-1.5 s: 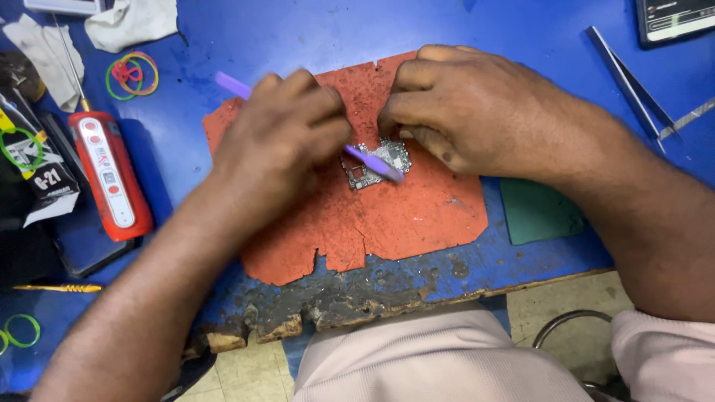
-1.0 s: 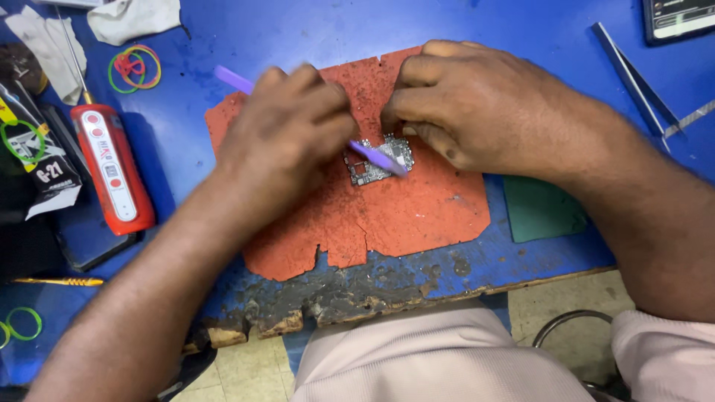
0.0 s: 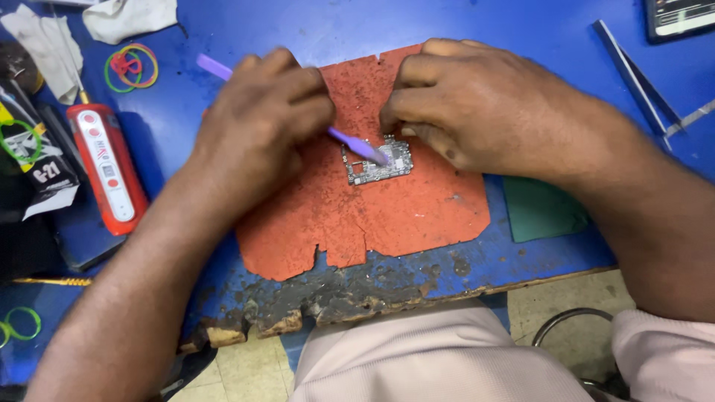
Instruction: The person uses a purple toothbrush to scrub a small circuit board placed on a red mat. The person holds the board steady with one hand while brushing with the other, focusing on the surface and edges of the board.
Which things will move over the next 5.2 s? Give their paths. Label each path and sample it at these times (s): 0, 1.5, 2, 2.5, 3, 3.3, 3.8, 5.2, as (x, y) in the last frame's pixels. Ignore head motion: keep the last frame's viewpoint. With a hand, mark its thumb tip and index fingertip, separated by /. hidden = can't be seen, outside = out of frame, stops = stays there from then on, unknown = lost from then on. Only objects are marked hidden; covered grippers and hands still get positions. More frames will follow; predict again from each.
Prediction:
purple toothbrush: (294, 111) (297, 120) (295, 118) (284, 112) (319, 131) (320, 131) (309, 127) (293, 114)
left hand: (312, 145)/(323, 129) (312, 152)/(320, 143) (318, 148)/(326, 140) (320, 147)/(326, 134) (334, 148)/(343, 141) (339, 150)/(347, 143) (331, 145)/(335, 140) (324, 140)/(338, 128)

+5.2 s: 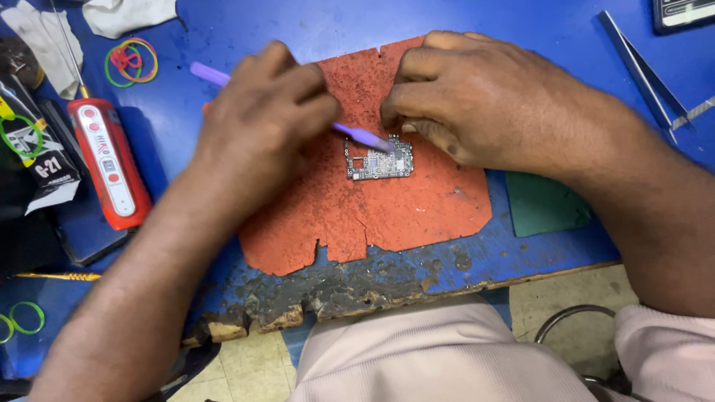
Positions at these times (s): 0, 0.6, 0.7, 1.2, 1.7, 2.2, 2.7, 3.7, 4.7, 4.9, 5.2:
purple toothbrush: (293, 108) (291, 111) (302, 119) (285, 109) (302, 123) (305, 130) (291, 118) (321, 141) (316, 130) (324, 136) (314, 127)
left hand: (324, 135)/(339, 123) (320, 142)/(330, 125) (319, 142)/(325, 130) (323, 139)/(333, 127) (318, 143)/(329, 135) (316, 148)/(331, 142) (315, 146)/(327, 139) (326, 156)/(346, 143) (326, 157)/(344, 141) (335, 155)/(346, 144) (316, 152)/(333, 137)

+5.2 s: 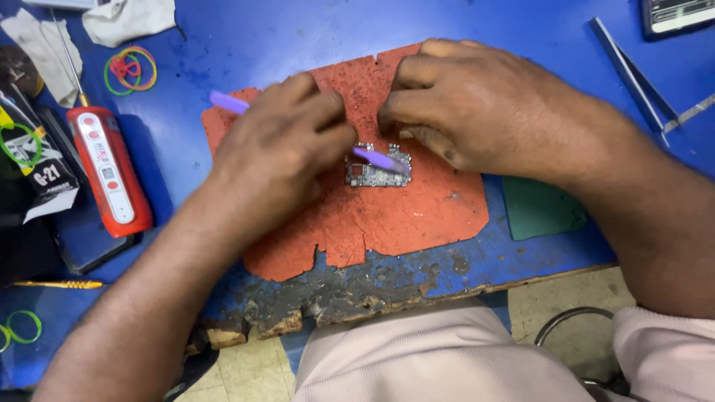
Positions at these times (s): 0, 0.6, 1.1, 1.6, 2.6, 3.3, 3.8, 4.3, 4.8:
purple toothbrush: (309, 134) (302, 129) (294, 129) (306, 135) (318, 146) (313, 145) (300, 134) (298, 138) (322, 156)
left hand: (312, 158)/(329, 143) (313, 156)/(333, 137) (311, 157)/(331, 138) (309, 157)/(320, 143) (319, 160)/(331, 148) (318, 167)/(334, 149) (310, 164)/(332, 146) (316, 157)/(335, 144) (338, 165)/(348, 155)

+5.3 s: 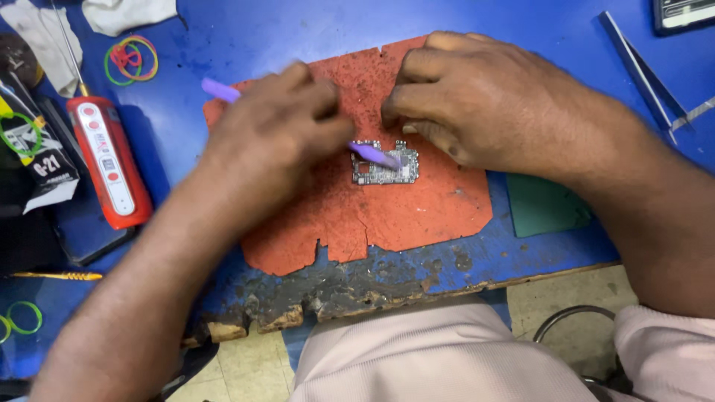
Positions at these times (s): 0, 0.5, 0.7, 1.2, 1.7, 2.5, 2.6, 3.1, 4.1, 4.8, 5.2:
purple toothbrush: (302, 125) (303, 131) (325, 155) (300, 131) (305, 134) (318, 151) (307, 139) (308, 133) (310, 132) (316, 140) (308, 129)
left hand: (329, 157)/(344, 147) (331, 159)/(344, 150) (341, 164)/(348, 158) (328, 159)/(339, 149) (330, 167)/(340, 156) (339, 167)/(341, 160) (333, 160)/(343, 152) (327, 160)/(335, 149) (336, 154)/(341, 145) (330, 158)/(335, 151) (325, 155)/(335, 145)

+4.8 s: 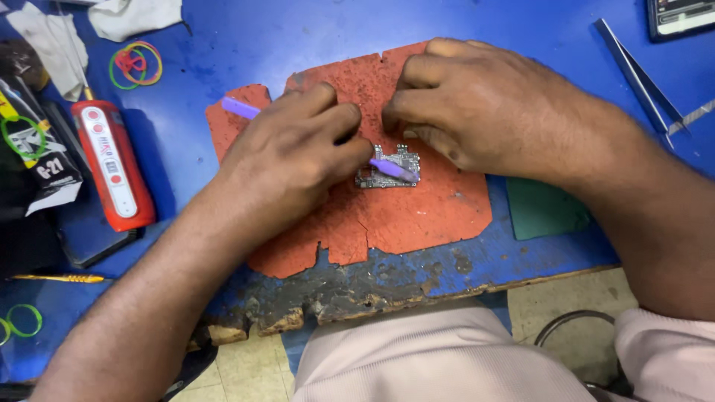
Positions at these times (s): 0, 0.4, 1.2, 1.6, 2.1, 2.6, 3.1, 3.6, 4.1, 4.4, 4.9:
purple toothbrush: (320, 141) (312, 129) (314, 137) (316, 136) (312, 129) (302, 124) (320, 142) (300, 126) (305, 126) (298, 125) (312, 139)
left hand: (333, 159)/(338, 151) (328, 156)/(338, 146) (340, 152)/(351, 143) (329, 156)/(343, 143) (329, 159)/(332, 151) (324, 150)/(336, 141) (331, 152)/(343, 145) (325, 150)/(337, 140) (328, 163)/(338, 148) (317, 155)/(334, 143) (319, 157)/(330, 148)

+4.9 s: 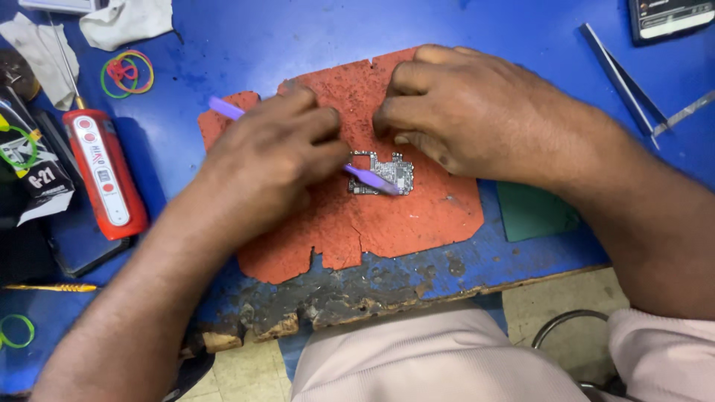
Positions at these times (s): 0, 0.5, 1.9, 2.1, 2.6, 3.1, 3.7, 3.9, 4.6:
purple toothbrush: (305, 146) (303, 139) (305, 139) (321, 157) (288, 129) (314, 153) (328, 165) (305, 141) (323, 158)
left hand: (312, 164)/(322, 155) (321, 165)/(333, 153) (319, 164)/(331, 150) (333, 169)/(343, 157) (321, 159)/(335, 145) (328, 172)/(332, 163) (340, 172)/(346, 166) (333, 169)/(342, 157) (333, 171)/(338, 164)

